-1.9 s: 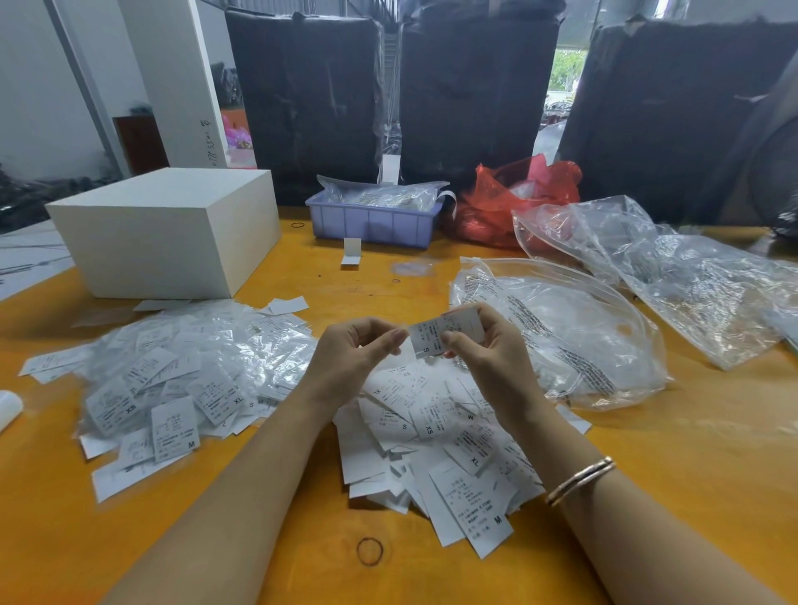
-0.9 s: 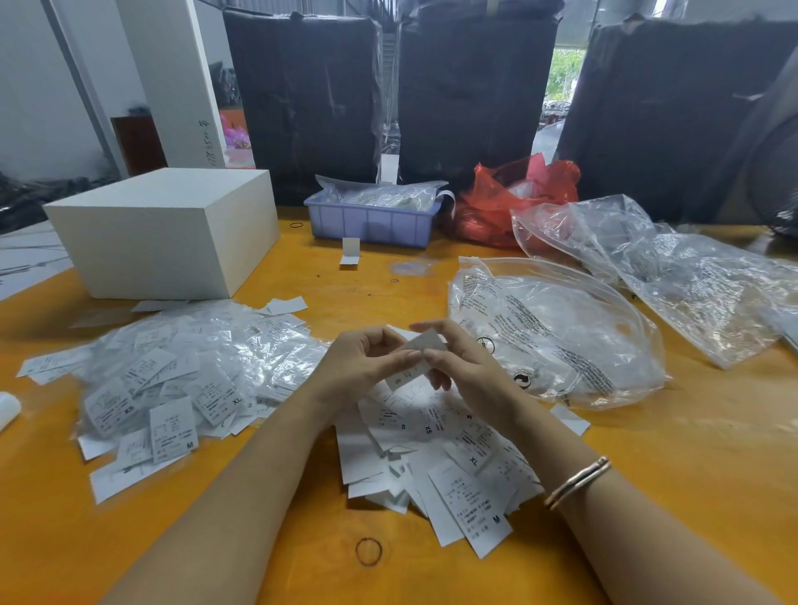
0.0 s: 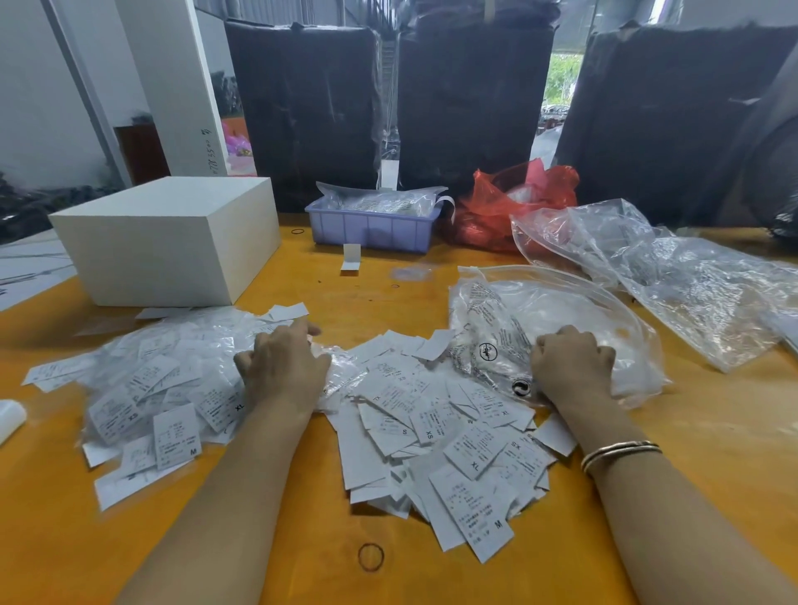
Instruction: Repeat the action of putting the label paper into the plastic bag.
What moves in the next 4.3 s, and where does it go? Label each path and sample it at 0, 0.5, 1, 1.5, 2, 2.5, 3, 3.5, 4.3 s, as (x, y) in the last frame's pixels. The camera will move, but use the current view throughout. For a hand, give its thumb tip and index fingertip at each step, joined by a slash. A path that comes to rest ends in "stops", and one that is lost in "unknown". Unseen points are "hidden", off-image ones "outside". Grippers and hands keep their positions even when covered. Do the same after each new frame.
small clear plastic bag: hidden (558, 324) (410, 348) (389, 333) (394, 340) stops
white printed label: hidden hidden hidden hidden (441, 351) (418, 363) (428, 344) (447, 317) (450, 331)
left hand: (325, 344)/(314, 323) (380, 333)/(377, 326) (415, 342)/(415, 341) (398, 330)/(398, 329) (399, 338)/(386, 308) (395, 330)/(383, 322) (397, 335)/(402, 327) stops
right hand: (542, 342)/(541, 347) (549, 315)/(557, 318) (411, 358)/(419, 310) (432, 354)/(429, 358) (442, 342)/(437, 346) (422, 345)/(413, 354) (452, 335)/(430, 327) (450, 322)/(459, 304) (455, 332)/(462, 325)

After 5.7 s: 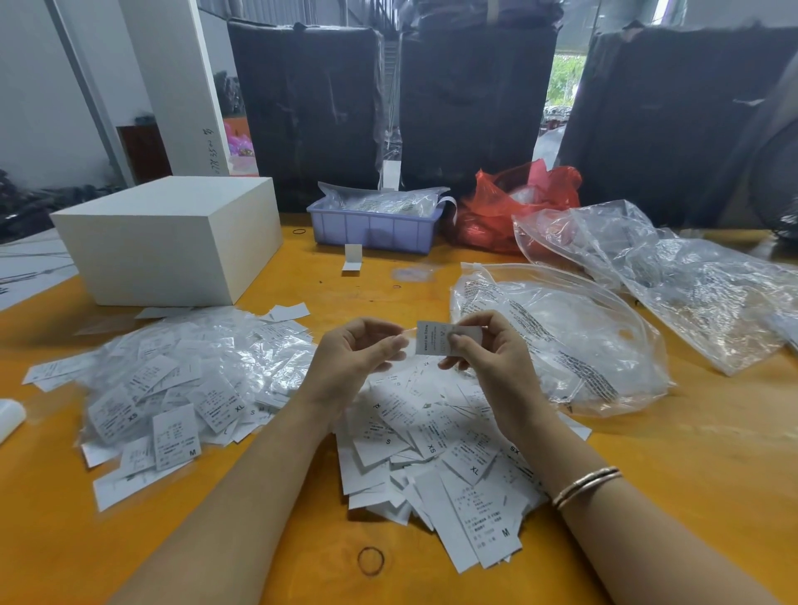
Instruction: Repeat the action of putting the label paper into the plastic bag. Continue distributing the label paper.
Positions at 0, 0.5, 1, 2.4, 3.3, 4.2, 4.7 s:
small clear plastic bag: (399, 343) (393, 352) (398, 362) hidden hidden hidden hidden
white printed label: (448, 339) (432, 353) (407, 361) hidden hidden hidden hidden
small clear plastic bag: hidden hidden hidden (459, 314) (391, 341) (384, 335) (395, 335)
left hand: (405, 339)/(403, 329) (402, 342)/(398, 327) (409, 349)/(404, 330) (428, 344)/(428, 333) (398, 340)/(400, 325) (383, 333)/(377, 299) (408, 342)/(406, 316)
right hand: (449, 337)/(457, 330) (434, 352)/(438, 344) (437, 348)/(432, 345) (478, 333)/(478, 323) (414, 352)/(423, 322) (439, 346)/(442, 315) (418, 345)/(415, 347)

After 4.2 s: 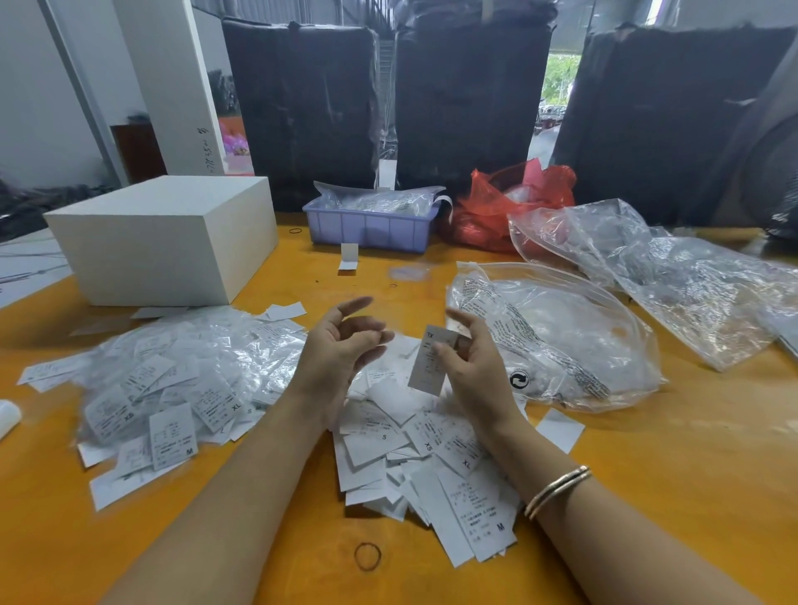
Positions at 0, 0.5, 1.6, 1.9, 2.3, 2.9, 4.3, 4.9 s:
small clear plastic bag: (380, 334) (392, 334) (373, 323) (374, 324) (376, 329) (395, 345) hidden hidden
white printed label: (434, 359) (435, 363) (420, 345) (425, 343) (412, 354) (401, 345) hidden hidden
small clear plastic bag: hidden hidden hidden hidden hidden hidden (487, 317) (395, 339)
left hand: (380, 332)/(374, 298) (405, 340)/(402, 314) (384, 317)/(383, 323) (386, 318)/(385, 325) (390, 324)/(389, 326) (409, 358)/(407, 335) (402, 334)/(407, 319) (396, 331)/(392, 334)
right hand: (435, 344)/(438, 314) (415, 344)/(411, 345) (420, 341)/(417, 351) (420, 341)/(417, 347) (407, 356)/(405, 358) (433, 347)/(442, 305) (492, 313)/(490, 314) (412, 361)/(414, 351)

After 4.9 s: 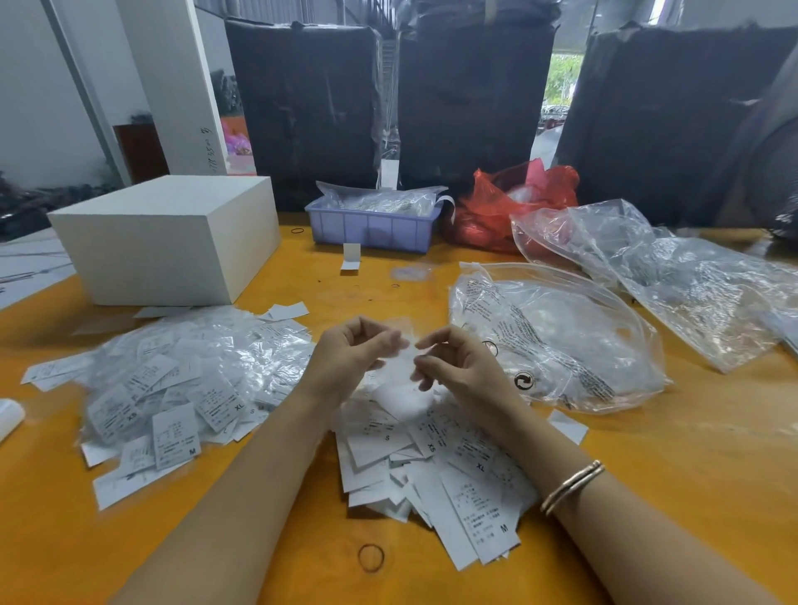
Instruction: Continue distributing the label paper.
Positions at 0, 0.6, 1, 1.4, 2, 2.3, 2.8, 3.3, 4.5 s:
small clear plastic bag: (398, 339) (374, 332) (361, 320) (355, 322) (362, 327) (368, 329) (391, 335) (406, 337) hidden
white printed label: hidden hidden (405, 390) (429, 347) (399, 360) (409, 350) (410, 351) (410, 338) hidden
left hand: (399, 331)/(395, 334) (377, 328)/(375, 308) (382, 326)/(376, 312) (369, 316)/(363, 311) (382, 320)/(374, 313) (396, 330)/(387, 316) (408, 348)/(395, 319) (425, 361)/(418, 340) (434, 345)/(434, 334)
right hand: (415, 361)/(417, 351) (414, 359)/(406, 371) (393, 373)/(401, 380) (432, 345)/(422, 341) (425, 372)/(409, 370) (432, 360)/(419, 356) (427, 356)/(413, 347) (418, 354)/(432, 330) (419, 345)/(423, 347)

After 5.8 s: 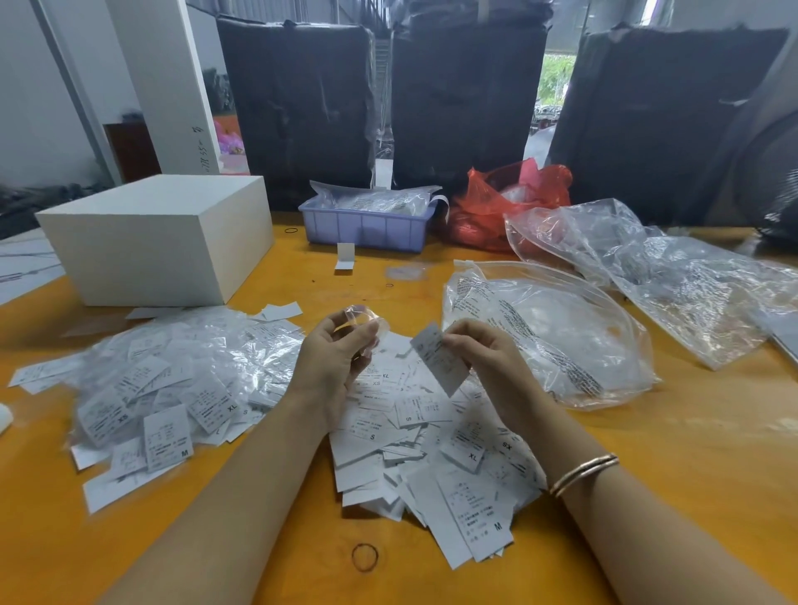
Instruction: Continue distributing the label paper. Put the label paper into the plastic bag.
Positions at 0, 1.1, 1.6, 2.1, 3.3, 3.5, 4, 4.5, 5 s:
small clear plastic bag: (363, 324) (386, 339) (395, 346) (396, 361) hidden hidden hidden hidden hidden
white printed label: (440, 358) (429, 351) (420, 349) (400, 361) hidden hidden hidden hidden hidden
small clear plastic bag: hidden hidden hidden hidden (530, 324) (476, 324) (399, 343) (384, 336) (394, 340)
white printed label: hidden hidden hidden hidden hidden hidden hidden (427, 376) (422, 350)
left hand: (377, 322)/(368, 307) (412, 345)/(391, 307) (408, 344)/(405, 329) (416, 364)/(412, 339) (383, 350)/(395, 322) (392, 329)/(403, 314) (394, 329)/(398, 328) (391, 330)/(389, 313) (410, 337)/(399, 330)
right hand: (438, 340)/(444, 352) (428, 331)/(429, 346) (428, 337)/(434, 347) (418, 345)/(421, 330) (525, 317)/(528, 319) (477, 319)/(477, 321) (408, 366)/(410, 356) (420, 376)/(409, 358) (415, 351)/(410, 351)

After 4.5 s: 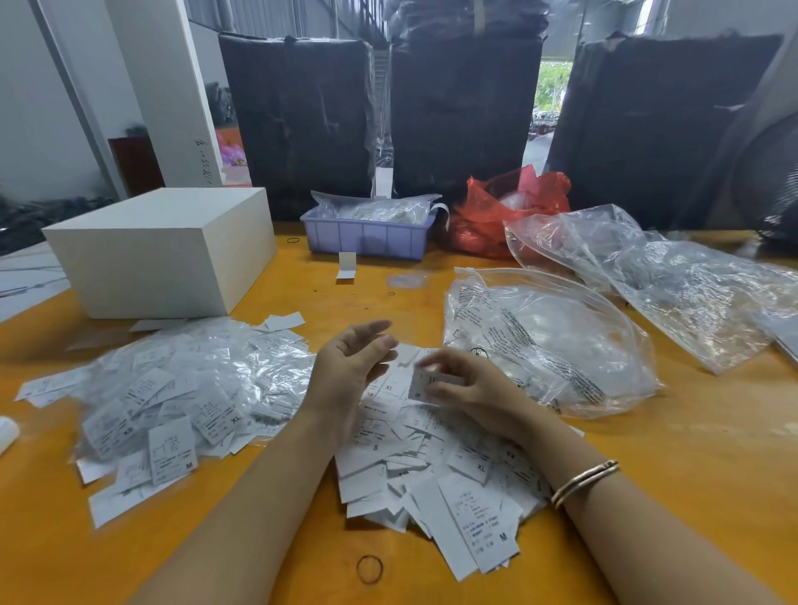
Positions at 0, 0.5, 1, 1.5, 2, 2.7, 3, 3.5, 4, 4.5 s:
small clear plastic bag: (387, 346) (396, 350) (389, 347) (391, 353) (395, 356) (401, 357) (410, 372) (401, 384) (367, 353) hidden
white printed label: (430, 385) (425, 360) (446, 336) (416, 347) (424, 349) (431, 347) (425, 371) (402, 385) (368, 354) hidden
left hand: (393, 340)/(391, 323) (412, 347)/(401, 340) (401, 345)/(390, 352) (411, 366)/(392, 374) (415, 358)/(405, 359) (412, 350)/(421, 355) (416, 366)/(426, 356) (415, 352)/(414, 349) (368, 330)/(363, 303) (309, 359)/(309, 316)
right hand: (422, 385)/(411, 368) (418, 360)/(412, 360) (448, 342)/(451, 323) (426, 347)/(430, 343) (441, 346)/(437, 341) (451, 342)/(442, 337) (439, 360)/(417, 343) (416, 354)/(407, 357) (512, 306)/(503, 300) (534, 339)/(534, 347)

